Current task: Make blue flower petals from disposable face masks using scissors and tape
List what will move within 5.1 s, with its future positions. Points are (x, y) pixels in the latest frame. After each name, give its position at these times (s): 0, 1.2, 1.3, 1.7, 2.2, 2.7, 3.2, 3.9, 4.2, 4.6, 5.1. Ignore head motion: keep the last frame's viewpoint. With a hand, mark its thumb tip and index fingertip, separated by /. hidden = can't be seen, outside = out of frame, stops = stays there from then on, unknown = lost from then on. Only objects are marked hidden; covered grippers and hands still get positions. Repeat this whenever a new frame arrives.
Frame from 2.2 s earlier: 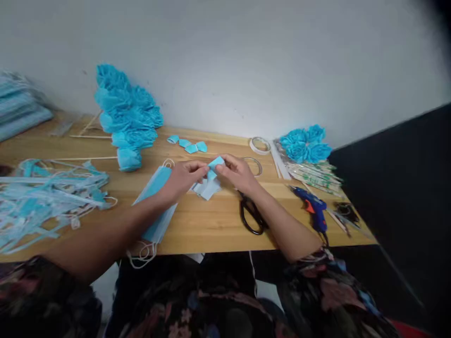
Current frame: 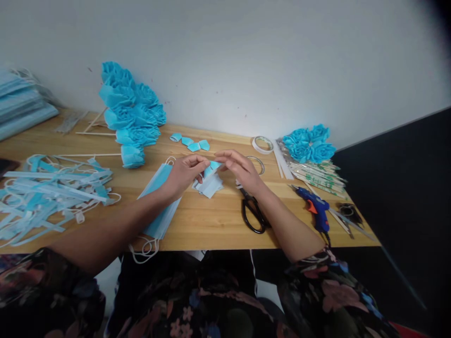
left hand: (212, 163)/(208, 169) (215, 169)/(212, 173) (215, 169)/(211, 174) (216, 168)/(211, 173) (214, 170)/(214, 172) (214, 167)/(214, 169) (215, 165)/(212, 172) (215, 162)/(211, 173) (212, 158)/(212, 171) (216, 172)/(211, 180) (215, 167)/(208, 175)
right hand: (223, 162)/(214, 158) (215, 167)/(227, 173) (217, 164)/(222, 168) (217, 164)/(220, 166) (218, 165)/(221, 168) (218, 166)/(222, 168) (218, 166)/(223, 169) (215, 165)/(224, 170) (216, 164)/(223, 169) (212, 167)/(219, 171) (214, 165)/(223, 172)

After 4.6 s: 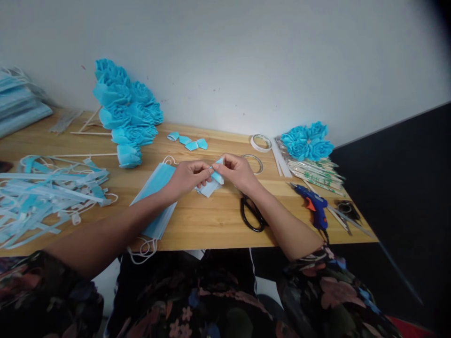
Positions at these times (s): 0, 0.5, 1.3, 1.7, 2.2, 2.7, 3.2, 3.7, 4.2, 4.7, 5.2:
small blue mask fabric piece: (218, 172) (213, 164) (208, 157) (209, 158) (210, 159) (210, 161) (211, 165) (212, 173) (209, 167) stops
left hand: (215, 170)/(209, 179) (213, 166)/(207, 174) (210, 158)/(204, 167) (213, 163)/(206, 171) (215, 165)/(207, 172) (213, 166)/(206, 173) (216, 171)/(207, 178) (217, 174)/(209, 181) (214, 168)/(207, 175) (214, 165)/(207, 173) (213, 165)/(206, 172)
right hand: (210, 166)/(217, 170) (212, 164)/(222, 171) (214, 168)/(208, 162) (213, 167)/(213, 168) (213, 165)/(214, 159) (217, 159)/(212, 148) (213, 167)/(209, 160) (214, 166)/(210, 167) (218, 166)/(203, 162) (218, 167)/(201, 160) (219, 164)/(203, 156)

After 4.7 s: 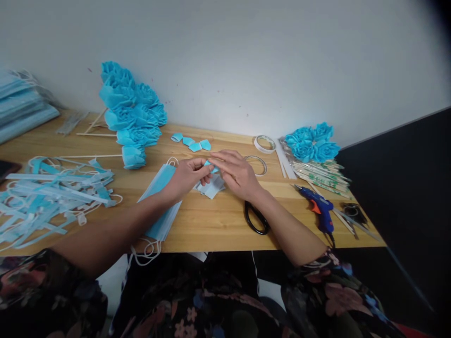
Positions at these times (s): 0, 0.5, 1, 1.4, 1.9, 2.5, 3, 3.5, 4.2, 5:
right hand: (222, 168)/(205, 161) (223, 166)/(207, 158) (217, 167)/(217, 168) (222, 162)/(222, 164) (217, 167)/(220, 170) (219, 167)/(224, 170) (219, 167)/(216, 155) (217, 169)/(220, 171) (218, 169)/(221, 171) (239, 161)/(237, 165)

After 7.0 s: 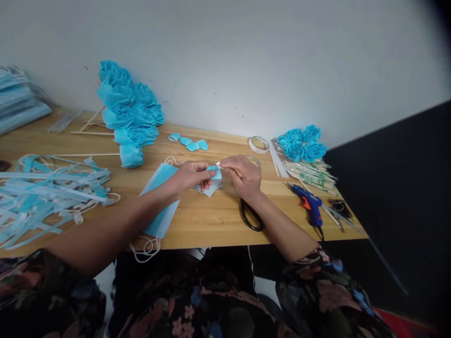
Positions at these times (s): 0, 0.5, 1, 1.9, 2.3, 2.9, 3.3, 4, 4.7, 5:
small blue mask fabric piece: (214, 173) (213, 171) (214, 172) (213, 171) (209, 169) (216, 172) (216, 164) stops
left hand: (217, 173)/(211, 180) (216, 171)/(211, 177) (216, 173)/(211, 179) (215, 170)/(212, 176) (212, 163)/(211, 172) (218, 170)/(211, 177) stops
right hand: (225, 167)/(217, 167) (219, 169)/(214, 171) (221, 167)/(215, 169) (218, 170)/(212, 171) (218, 176)/(210, 170) (217, 172)/(213, 156) (219, 169)/(215, 154) (220, 168)/(215, 158) (238, 178)/(237, 180) (232, 180)/(237, 182)

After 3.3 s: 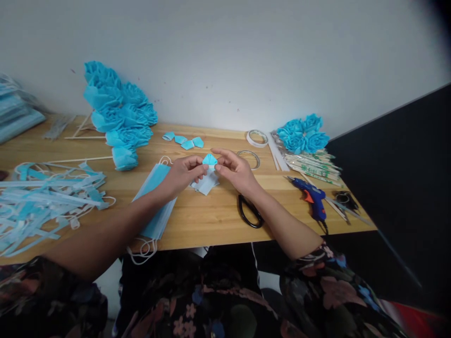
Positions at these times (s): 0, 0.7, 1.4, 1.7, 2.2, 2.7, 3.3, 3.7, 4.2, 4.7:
small piece of white tape: hidden hidden (232, 178) (232, 178) (231, 177) (225, 158) (218, 165) hidden hidden hidden
left hand: (210, 169)/(205, 172) (212, 171)/(205, 176) (211, 170)/(205, 176) (210, 170)/(204, 177) (211, 170)/(205, 178) stops
right hand: (213, 166)/(210, 151) (214, 166)/(209, 155) (235, 175)/(234, 177) (229, 177)/(234, 179) (234, 171)/(237, 177) (229, 155)/(227, 160) (222, 162)/(221, 168) (219, 164)/(219, 169) (217, 167)/(216, 171) (216, 168)/(214, 172)

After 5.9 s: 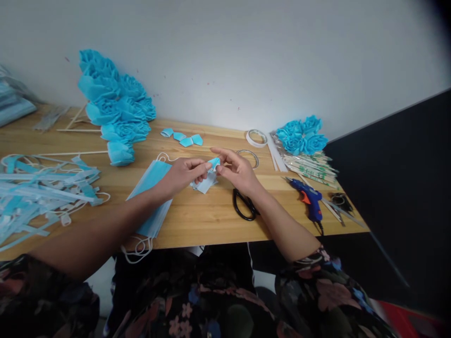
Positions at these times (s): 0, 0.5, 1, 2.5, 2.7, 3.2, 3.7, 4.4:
small blue mask fabric piece: (214, 163) (209, 165) (214, 164) (211, 161) (214, 163) (189, 140) (176, 147) (170, 141)
left hand: (212, 165)/(205, 178) (211, 170)/(204, 176) (208, 167)/(206, 169) (209, 166)/(204, 169) (211, 169)/(205, 172) (194, 147)/(189, 148) (160, 140)/(169, 140) (172, 145)/(175, 147)
right hand: (216, 167)/(209, 150) (215, 165)/(207, 152) (215, 163)/(209, 153) (217, 162)/(209, 151) (215, 166)/(210, 150) (229, 151)/(219, 145) (232, 150)/(225, 144) (228, 152)/(220, 149)

